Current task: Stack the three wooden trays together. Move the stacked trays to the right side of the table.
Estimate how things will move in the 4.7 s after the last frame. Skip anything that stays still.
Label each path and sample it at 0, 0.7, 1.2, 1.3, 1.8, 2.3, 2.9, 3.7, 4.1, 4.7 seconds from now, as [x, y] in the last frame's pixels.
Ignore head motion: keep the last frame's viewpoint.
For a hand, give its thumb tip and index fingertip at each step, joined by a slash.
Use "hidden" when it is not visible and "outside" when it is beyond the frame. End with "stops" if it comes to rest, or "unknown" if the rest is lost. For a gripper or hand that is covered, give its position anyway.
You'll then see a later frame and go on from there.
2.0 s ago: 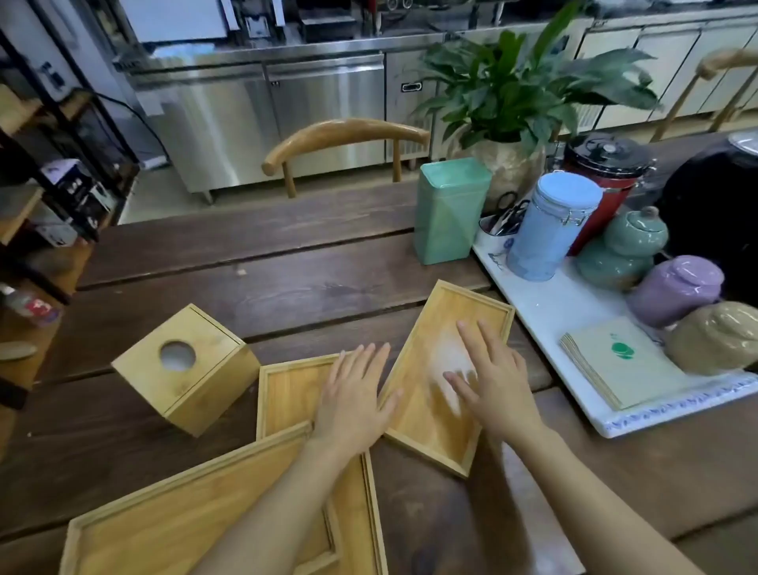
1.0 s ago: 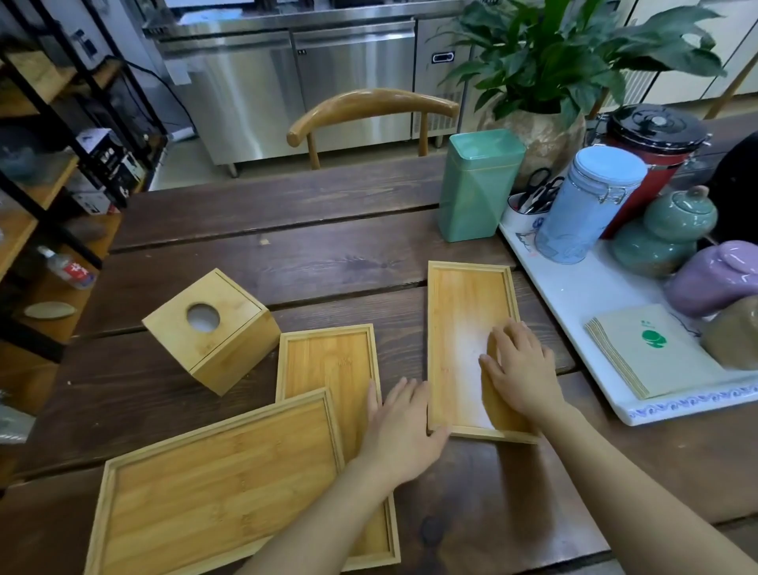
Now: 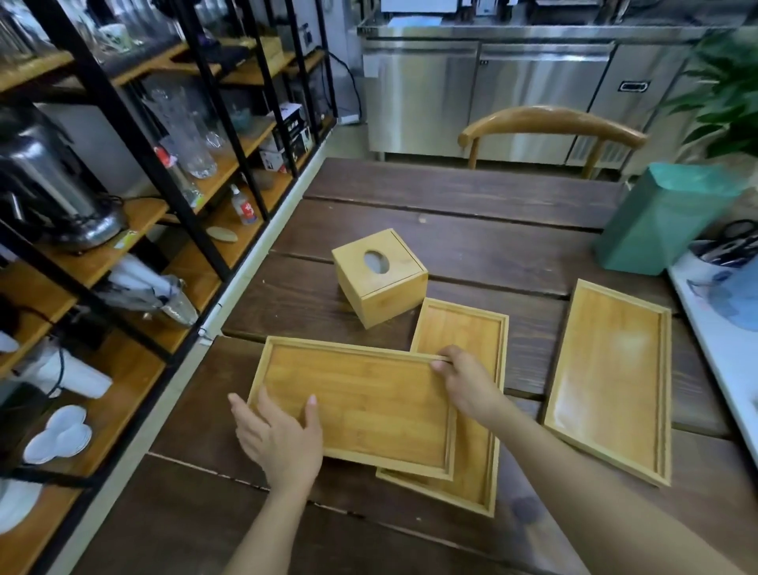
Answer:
rectangular wooden tray: [614, 373] [614, 373] [614, 373] [614, 373] [614, 373] [614, 373] [614, 373] [614, 373] [614, 373] [619, 455]
rectangular wooden tray: [464, 409] [464, 409] [464, 409] [464, 409] [447, 402] [530, 371] [631, 362] [620, 367] stops
rectangular wooden tray: [355, 403] [470, 366] [459, 397] [455, 397] [448, 389] [543, 357] [662, 340] [647, 348] [644, 349] [638, 341]
left hand: [316, 397]/[261, 388] [426, 261]/[403, 263] [419, 393]/[411, 355] [414, 396]/[407, 356] [413, 392]/[414, 367] [490, 368]/[491, 324] [611, 357]/[592, 316] [588, 349]/[571, 324] [600, 352]/[576, 323] [608, 288]/[577, 281]
right hand: [434, 358]/[432, 356] [514, 356]/[513, 383] [513, 391]/[504, 411] [506, 390]/[495, 414] [488, 390]/[485, 401] [579, 373]/[568, 376] [675, 368]/[671, 360] [665, 378]/[661, 358] [661, 370]/[653, 356] [664, 297]/[659, 293]

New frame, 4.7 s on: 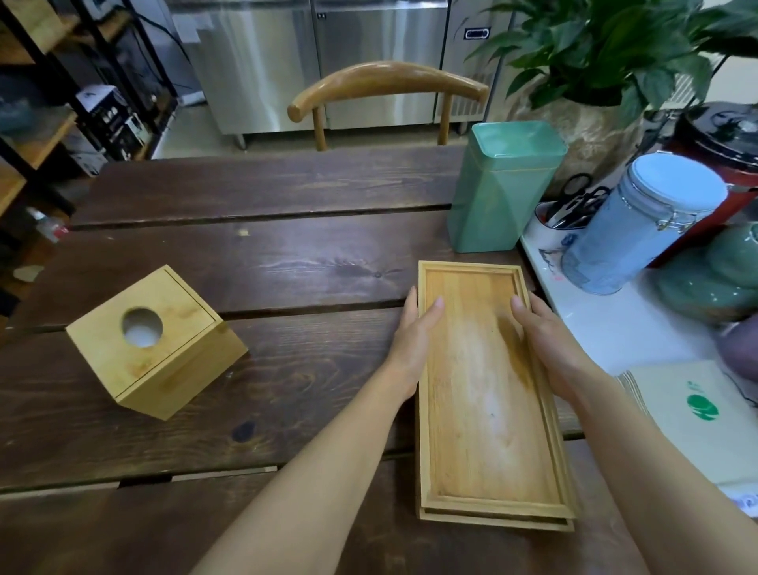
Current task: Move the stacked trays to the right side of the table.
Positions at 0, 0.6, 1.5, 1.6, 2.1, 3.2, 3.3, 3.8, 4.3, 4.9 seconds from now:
rectangular wooden tray: [491, 518] [493, 521] [487, 397] [485, 397] [483, 395] [479, 391] [479, 391] [478, 396] [499, 373] [522, 360]
rectangular wooden tray: [483, 384] [485, 387] [488, 387] [487, 387] [484, 388] [481, 389] [482, 388] [481, 393] [503, 369] [528, 355]
rectangular wooden tray: [484, 378] [486, 380] [491, 382] [490, 381] [488, 385] [487, 389] [488, 389] [488, 394] [512, 367] [539, 350]
left hand: [453, 294]/[428, 282] [453, 368]/[424, 338] [456, 513]/[444, 502] [454, 512]/[442, 502] [452, 510]/[438, 503] [445, 516]/[443, 504] [446, 515]/[443, 503] [437, 379]/[437, 360] [454, 353]/[442, 320] [491, 341]/[461, 309]
right hand: [514, 292]/[512, 281] [543, 374]/[529, 348] [537, 522]/[544, 511] [538, 521]/[547, 509] [540, 524]/[548, 512] [550, 535]/[553, 507] [550, 538]/[552, 508] [548, 460]/[533, 405] [554, 380]/[543, 358] [579, 355]/[575, 327]

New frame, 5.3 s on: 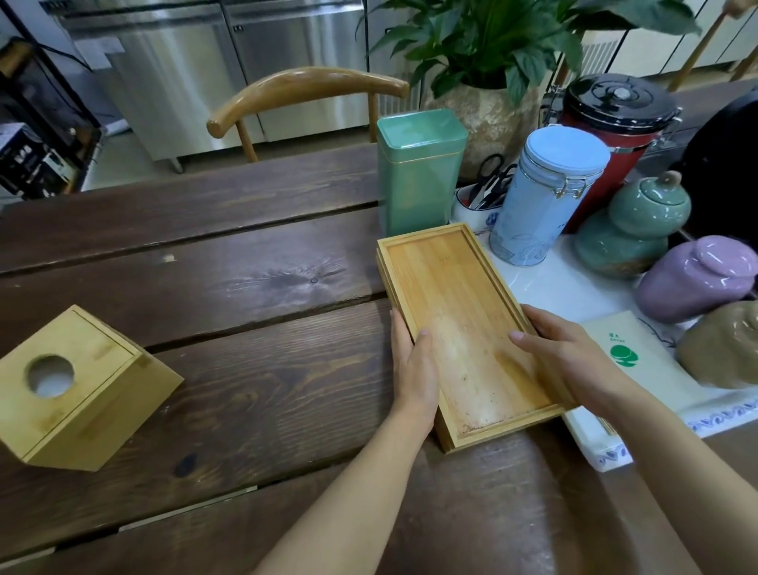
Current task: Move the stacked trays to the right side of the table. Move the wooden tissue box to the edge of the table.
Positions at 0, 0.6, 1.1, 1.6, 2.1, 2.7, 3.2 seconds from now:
rectangular wooden tray: [467, 340] [449, 333] [449, 333] [449, 333] hidden hidden hidden
rectangular wooden tray: [470, 334] [450, 326] [450, 326] [450, 326] hidden hidden hidden
rectangular wooden tray: [474, 328] [431, 321] [431, 321] [431, 321] hidden hidden hidden
wooden tissue box: [75, 389] [75, 389] [79, 387] outside outside outside outside
left hand: [425, 325]/[399, 298] [168, 355]/[140, 327] outside outside unknown
right hand: [508, 334]/[509, 319] [375, 302]/[382, 274] [74, 357]/[111, 332] outside outside outside unknown

